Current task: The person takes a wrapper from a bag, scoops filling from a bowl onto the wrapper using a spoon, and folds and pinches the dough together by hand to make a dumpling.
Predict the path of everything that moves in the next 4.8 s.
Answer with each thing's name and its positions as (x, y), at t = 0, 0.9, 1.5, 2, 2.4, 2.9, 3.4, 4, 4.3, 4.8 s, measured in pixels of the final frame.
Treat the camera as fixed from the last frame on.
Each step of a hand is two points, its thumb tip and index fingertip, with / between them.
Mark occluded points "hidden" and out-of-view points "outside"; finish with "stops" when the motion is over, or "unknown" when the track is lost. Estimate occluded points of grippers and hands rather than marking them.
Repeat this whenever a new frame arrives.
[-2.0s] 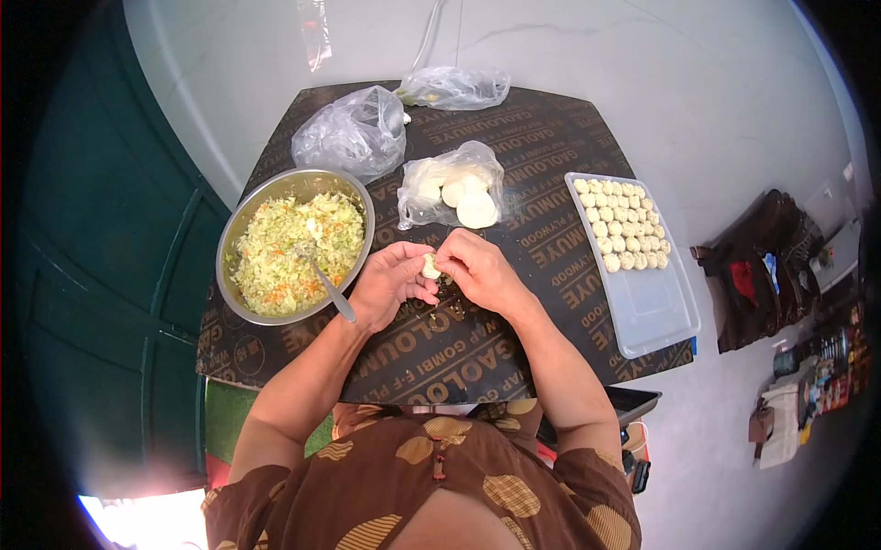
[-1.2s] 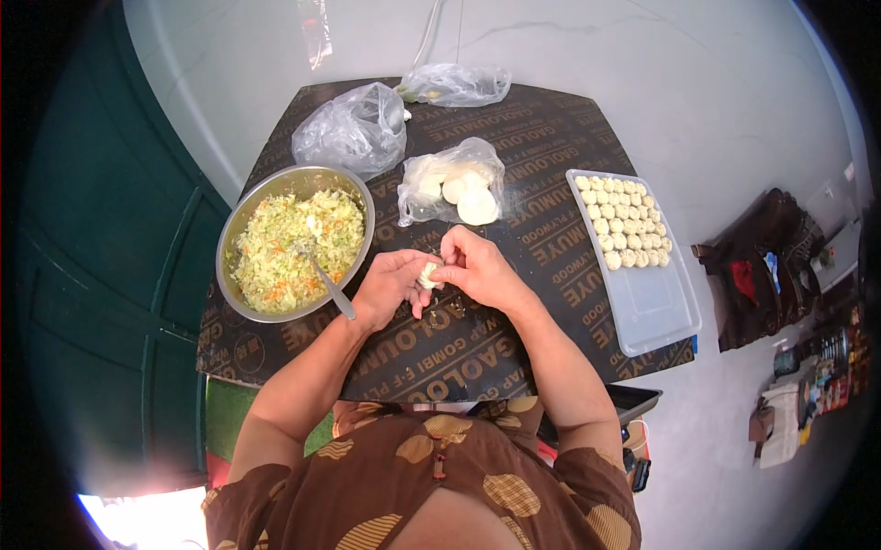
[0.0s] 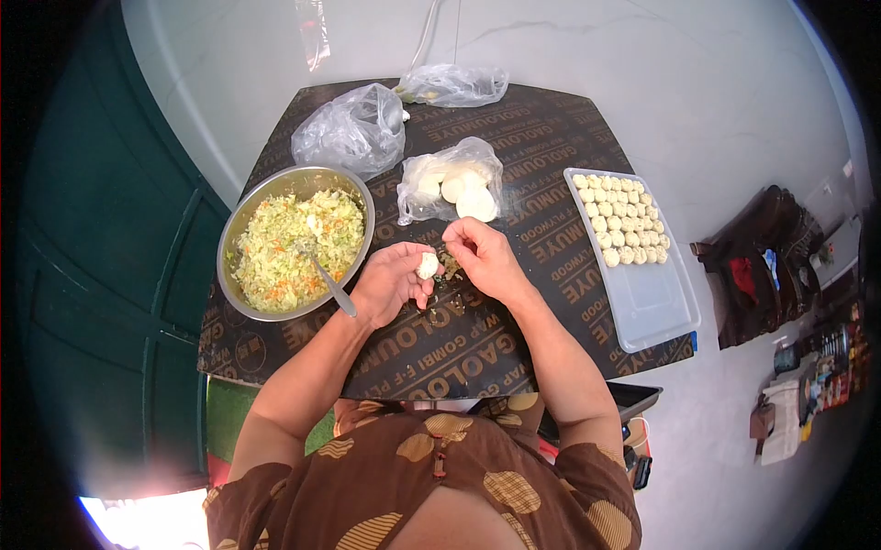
small pleated dumpling: (427, 265) (426, 262) (459, 250) (668, 252) stops
left hand: (422, 252)/(433, 254) (419, 253)/(423, 243) (419, 250)/(428, 237) (433, 271)/(442, 275) (438, 276)/(446, 284) (442, 278)/(448, 285) (455, 326)/(429, 264) (451, 337)/(381, 271) (494, 294)/(461, 235) (416, 244)/(426, 229)
right hand: (451, 247)/(450, 244) (435, 264)/(434, 247) (460, 261)/(464, 236) (660, 259)/(669, 247) (683, 259)/(687, 244) (672, 259)/(674, 245) (636, 257)/(651, 230) (485, 381)/(522, 311) (493, 334)/(536, 279) (430, 268)/(465, 225)

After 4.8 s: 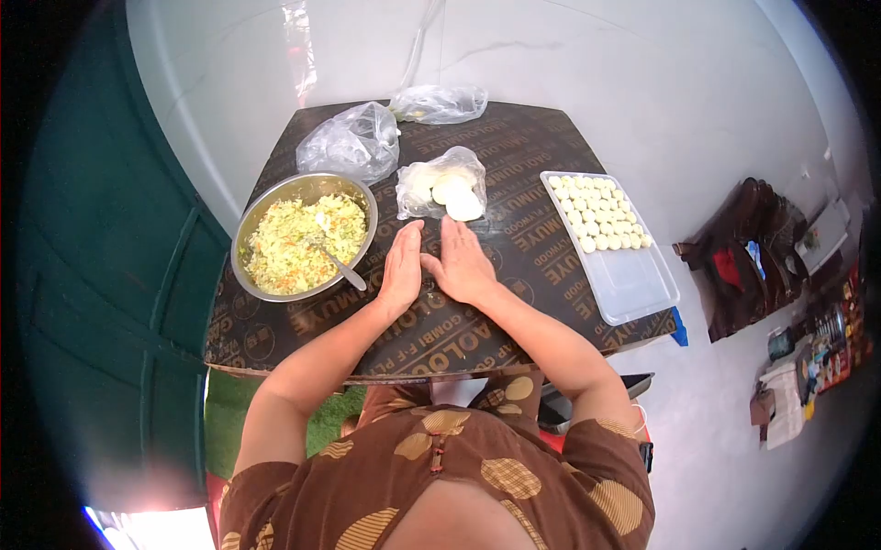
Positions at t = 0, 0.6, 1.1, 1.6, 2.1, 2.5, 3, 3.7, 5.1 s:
round dough wrapper: (464, 205) (464, 205) (464, 205) (464, 205) (459, 204) (461, 206) (458, 208) (431, 226) (433, 244)
left hand: (415, 232)/(421, 223) (443, 212)/(452, 204) (416, 189)/(435, 193) (427, 203)/(442, 196) (437, 246)/(437, 223) (425, 246)/(427, 229) (422, 246)/(428, 235) (414, 227)/(433, 230) (434, 239)/(439, 240)
right hand: (426, 256)/(455, 219) (464, 198)/(441, 201) (441, 230)/(439, 200) (453, 225)/(452, 199) (475, 199)/(465, 187) (476, 194)/(470, 180) (459, 202)/(470, 198) (440, 225)/(446, 222) (442, 233)/(447, 234)

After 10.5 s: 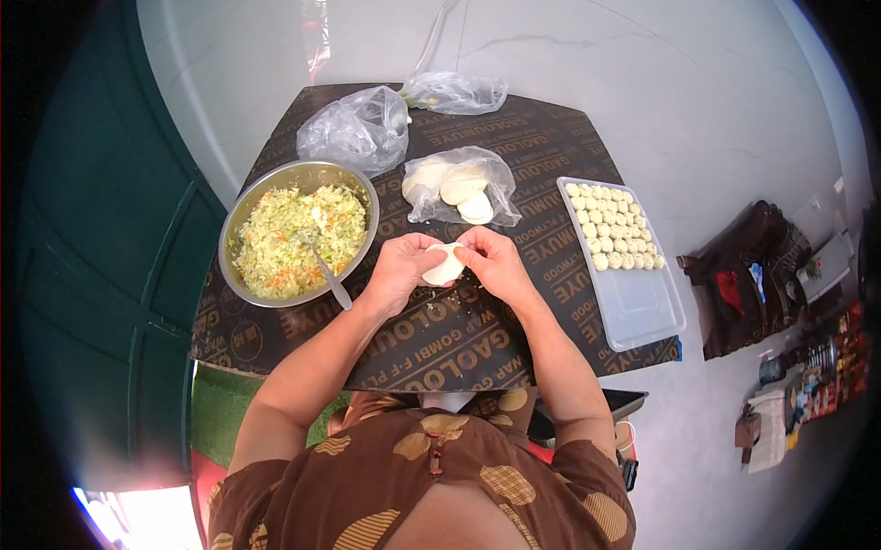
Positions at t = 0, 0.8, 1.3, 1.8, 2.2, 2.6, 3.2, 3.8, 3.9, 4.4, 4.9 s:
round dough wrapper: (443, 264) (444, 271) (444, 264) (444, 259) (445, 272) (456, 272) (246, 226) (236, 233) stops
metal spoon: (326, 271) (326, 271) (326, 271) (326, 271) (326, 271) (326, 271) (316, 260) (299, 203) (295, 202) (310, 206) (313, 189)
left hand: (441, 249)/(443, 248) (449, 260)/(451, 260) (446, 253)/(451, 254) (433, 242)/(446, 247) (451, 264)/(452, 256) (457, 260)/(460, 250) (243, 210)/(251, 205) (228, 220)/(234, 216) stops
right hand: (456, 250)/(458, 250) (454, 250)/(458, 251) (455, 246)/(460, 247) (460, 245)/(464, 247) (455, 253)/(461, 254) (478, 230)/(471, 228) (338, 307)/(313, 284) (299, 208)/(298, 205) (292, 207)/(293, 205) (299, 195)/(302, 206) (304, 180)/(306, 187)

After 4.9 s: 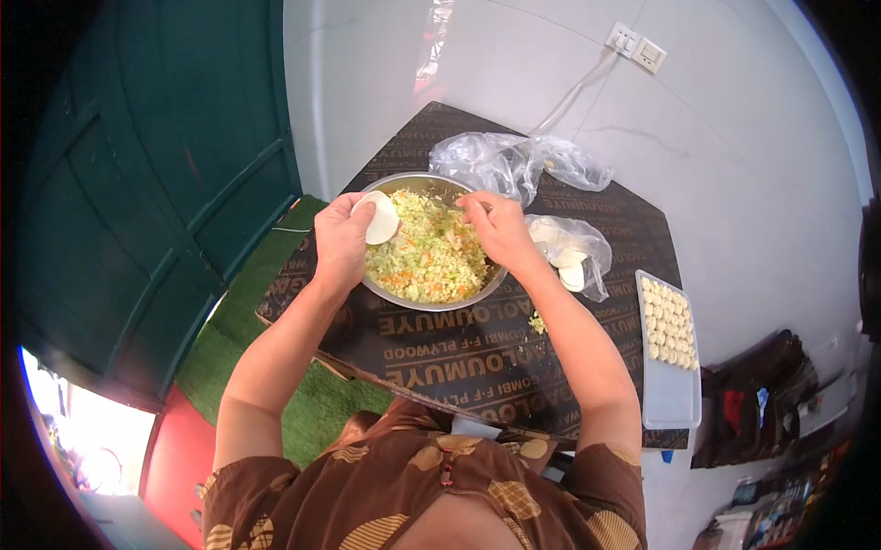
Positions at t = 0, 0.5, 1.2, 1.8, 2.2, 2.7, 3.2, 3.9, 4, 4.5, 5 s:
round dough wrapper: (377, 217) (377, 216) (377, 215) (414, 227) (423, 230) (426, 232) (421, 234) (404, 216) (409, 215) (528, 270) (576, 333)
metal spoon: (456, 209) (452, 214) (468, 212) (510, 218) (464, 241) (452, 256) (496, 215) (499, 236) (488, 239) stops
left hand: (374, 202)/(380, 201) (373, 201)/(378, 201) (372, 202)/(380, 199) (401, 211)/(412, 210) (411, 211)/(423, 210) (416, 215)/(428, 210) (413, 215)/(425, 213) (392, 197)/(403, 194) (398, 196)/(410, 195) (519, 241)/(539, 248) (578, 311)/(587, 318)
right hand: (470, 201)/(462, 207) (462, 203)/(451, 214) (490, 199)/(476, 208) (529, 213)/(509, 215) (487, 275)/(484, 260) (468, 292)/(461, 271) (534, 234)/(520, 226) (538, 230)/(519, 231) (526, 230)/(509, 231) (561, 243)/(550, 257) (597, 293)/(592, 291)

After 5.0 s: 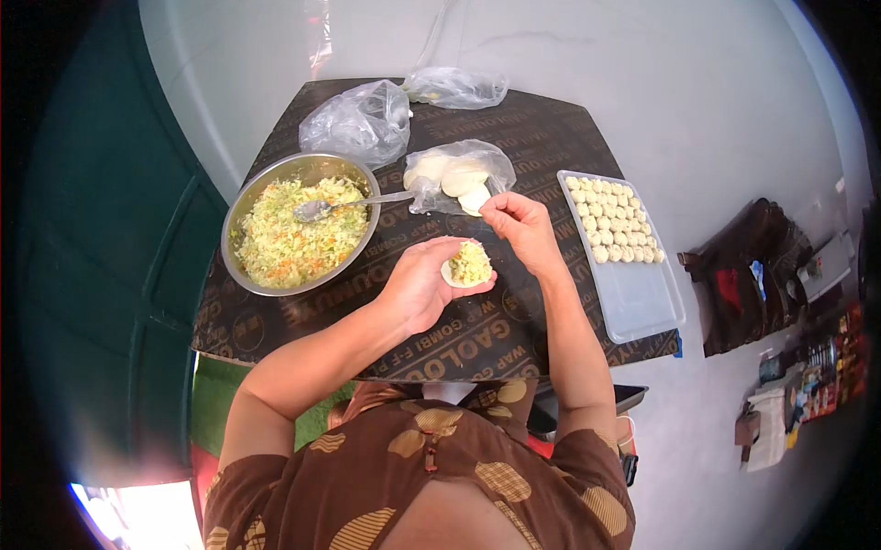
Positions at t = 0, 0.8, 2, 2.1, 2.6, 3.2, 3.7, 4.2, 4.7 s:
round dough wrapper: (467, 264) (441, 258) stops
left hand: (457, 240)/(476, 244) (434, 240)/(449, 238) (431, 239)/(445, 236) (428, 242)/(445, 236) (436, 257)/(449, 239) (441, 263)/(451, 242) (439, 258)/(448, 238) stops
right hand: (485, 212)/(481, 211) (454, 245)/(453, 239) (464, 248)/(466, 244) (466, 246)/(468, 243) (462, 253)/(465, 250) (455, 265)/(463, 262) (451, 260)/(461, 255) (455, 252)/(462, 248) (454, 249)/(452, 244)

